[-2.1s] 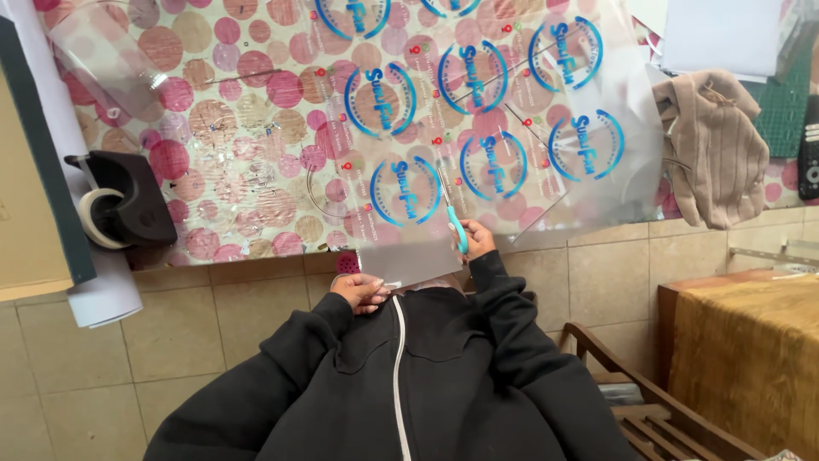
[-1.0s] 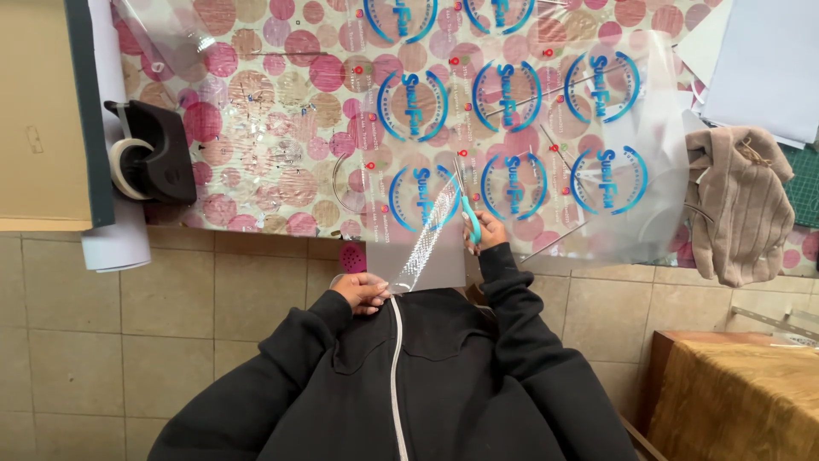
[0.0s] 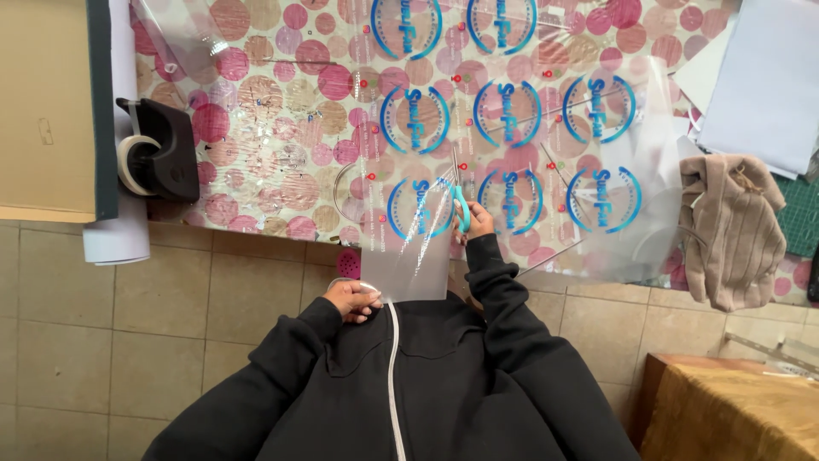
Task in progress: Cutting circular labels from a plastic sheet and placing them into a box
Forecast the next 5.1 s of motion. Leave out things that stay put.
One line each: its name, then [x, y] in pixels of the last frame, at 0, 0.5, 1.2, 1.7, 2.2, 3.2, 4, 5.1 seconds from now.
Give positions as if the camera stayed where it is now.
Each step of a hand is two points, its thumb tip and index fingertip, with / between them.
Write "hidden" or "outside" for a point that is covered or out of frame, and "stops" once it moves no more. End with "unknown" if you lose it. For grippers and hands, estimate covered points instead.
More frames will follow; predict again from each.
turquoise-handled scissors: [459, 199] [459, 189] [454, 181] [453, 166] [457, 152] [459, 129] [452, 110] [443, 86]
large clear plastic sheet with blue logos: [512, 154] [508, 153] [507, 155] [506, 152] [509, 150] [508, 145] [506, 140] [505, 135]
right hand: [456, 205]/[455, 206] [453, 193]/[453, 197] [448, 185]/[452, 187] [448, 173]/[450, 176] [451, 158]/[453, 162] [453, 135]/[458, 140] [446, 117]/[451, 123] [436, 87]/[445, 95]

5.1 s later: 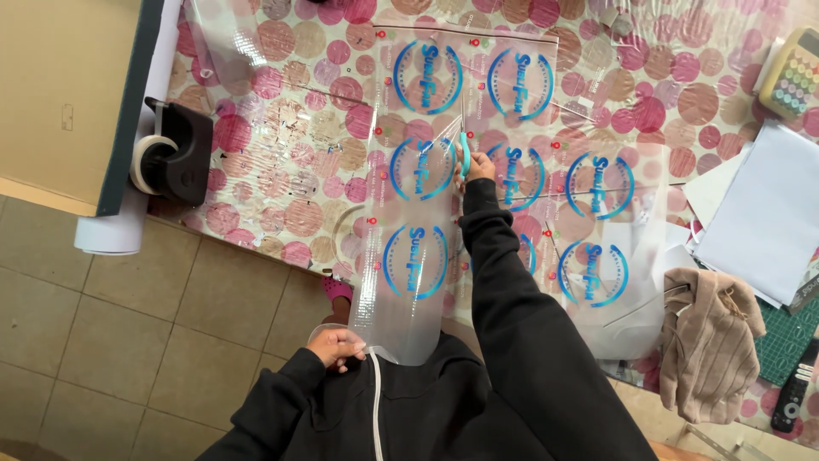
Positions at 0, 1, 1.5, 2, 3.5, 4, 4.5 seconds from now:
turquoise-handled scissors: [463, 146] [465, 122] [467, 115] [468, 109] [473, 88] [477, 77] [464, 99]
large clear plastic sheet with blue logos: [512, 207] [521, 196] [522, 197] [523, 198] [534, 196] [542, 191] [590, 228]
right hand: [456, 146]/[464, 154] [459, 123]/[465, 138] [459, 116]/[465, 129] [461, 110]/[468, 122] [466, 87]/[475, 102] [469, 79]/[480, 92] [454, 118]/[484, 107]

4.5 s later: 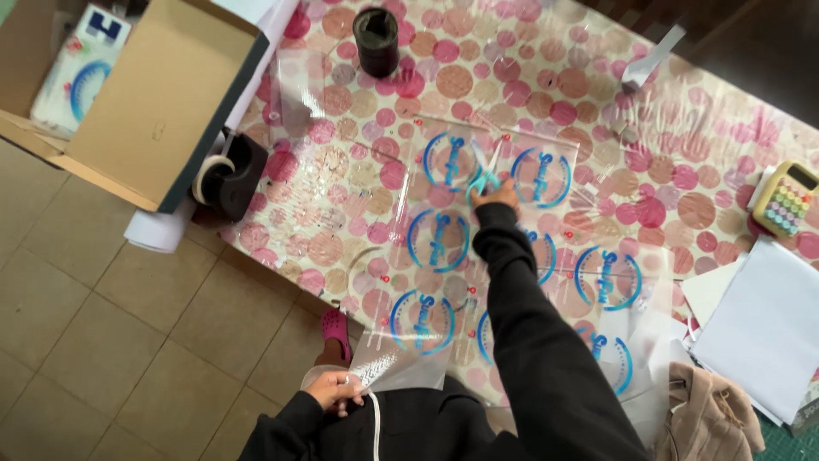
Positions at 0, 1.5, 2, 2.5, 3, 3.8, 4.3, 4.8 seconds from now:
turquoise-handled scissors: [484, 173] [436, 240] [521, 355] [514, 334] [401, 358] [330, 337] [347, 328] [344, 335]
clear plastic strip with blue logos: [433, 246] [339, 269] [424, 260] [439, 281] [417, 275] [421, 276] [441, 279] [441, 280]
left hand: [363, 387]/[358, 391] [189, 288]/[207, 276] [301, 188]/[298, 172] [326, 217]/[325, 217] [319, 260]/[319, 226] [313, 271]/[319, 243] [318, 249]/[319, 247] [290, 113]/[285, 87]
right hand: [473, 187]/[501, 183] [417, 236]/[448, 227] [507, 321]/[529, 329] [490, 330]/[516, 336] [389, 360]/[402, 346] [323, 340]/[323, 329] [341, 333]/[339, 322] [335, 340]/[333, 329]

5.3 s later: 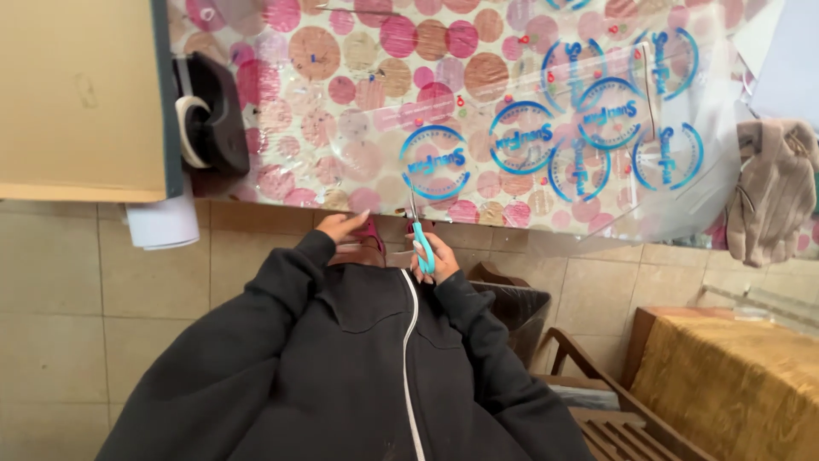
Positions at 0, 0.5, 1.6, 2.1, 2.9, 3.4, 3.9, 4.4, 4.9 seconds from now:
turquoise-handled scissors: [420, 236] [413, 236] [408, 240] [406, 227] [402, 223] [400, 214] [396, 203] [393, 185] [391, 186]
left hand: [372, 212]/[355, 220] [361, 214]/[362, 219] [361, 217]/[364, 222] [363, 224]/[365, 227] [365, 206]/[358, 198] [369, 210]/[363, 200] stops
right hand: [416, 244]/[408, 234] [407, 245]/[402, 234] [402, 249]/[399, 238] [400, 235]/[396, 226] [397, 230]/[392, 223] [394, 223]/[392, 217] [389, 213]/[391, 210] [387, 193]/[388, 192] [384, 196]/[388, 193]

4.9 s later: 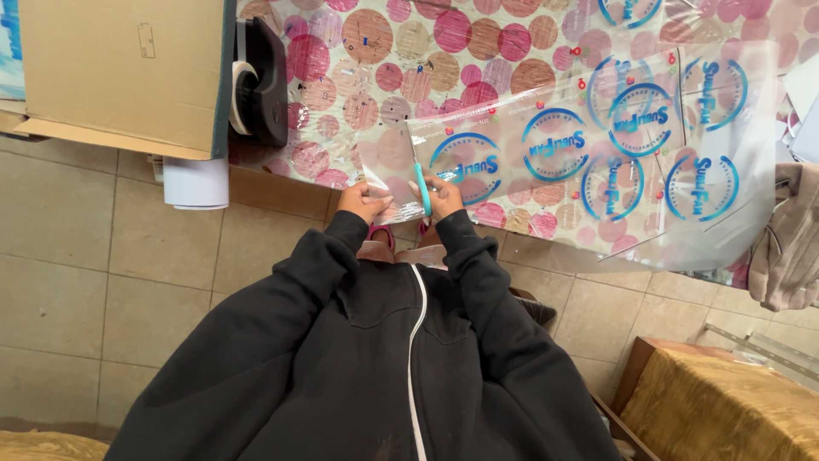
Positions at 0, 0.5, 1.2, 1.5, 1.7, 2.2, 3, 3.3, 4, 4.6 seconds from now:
turquoise-handled scissors: [420, 177] [417, 166] [446, 221] [490, 206] [508, 204] [497, 208] [494, 223] [490, 216] [485, 212] [480, 204]
clear plastic strip with blue logos: [535, 150] [552, 139] [552, 139] [552, 139] [552, 139] [537, 149] [525, 147] stops
blank clear plastic offcut: [388, 173] [390, 175] [352, 116] outside outside outside stops
left hand: [397, 202]/[393, 192] [399, 206]/[395, 197] [354, 137]/[336, 111] outside outside [419, 224]/[412, 224] [403, 177]/[398, 171] [403, 176]/[397, 171] [399, 178]/[395, 173] [394, 181]/[390, 178]
right hand: [412, 185]/[415, 183] [407, 174]/[412, 173] [439, 229]/[437, 217] [482, 216]/[476, 209] [499, 213]/[493, 209] [490, 214]/[488, 212] [494, 230]/[481, 229] [489, 219]/[476, 220] [482, 217]/[474, 215] [473, 206]/[468, 205]

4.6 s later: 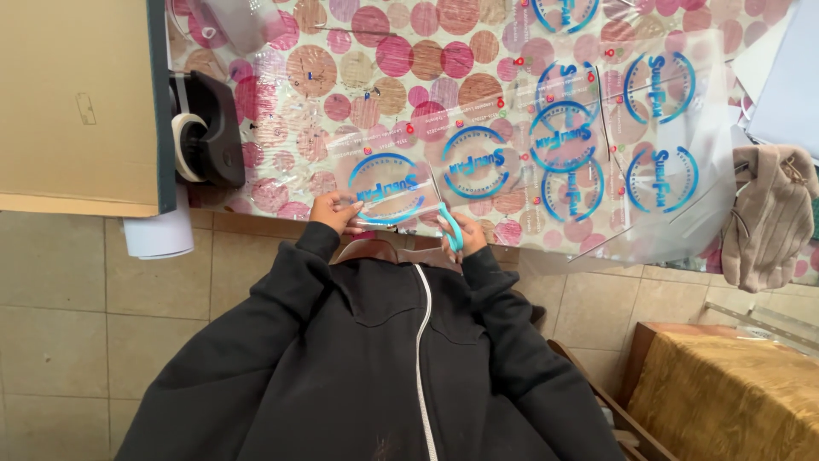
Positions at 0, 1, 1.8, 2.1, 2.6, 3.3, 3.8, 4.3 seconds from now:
turquoise-handled scissors: [447, 216] [435, 191] [431, 182] [434, 171] [428, 167] stops
left hand: [360, 203]/[357, 199] [359, 206]/[357, 203] [356, 212]/[355, 208] [359, 217]/[358, 212] [355, 218]/[353, 212] [343, 216]/[341, 211] stops
right hand: [440, 220]/[436, 219] [428, 197]/[430, 197] [424, 184]/[429, 180] [425, 172]/[428, 174] [418, 169]/[423, 169] [425, 184]/[424, 178] [426, 185]/[429, 177] [428, 181]/[431, 175]

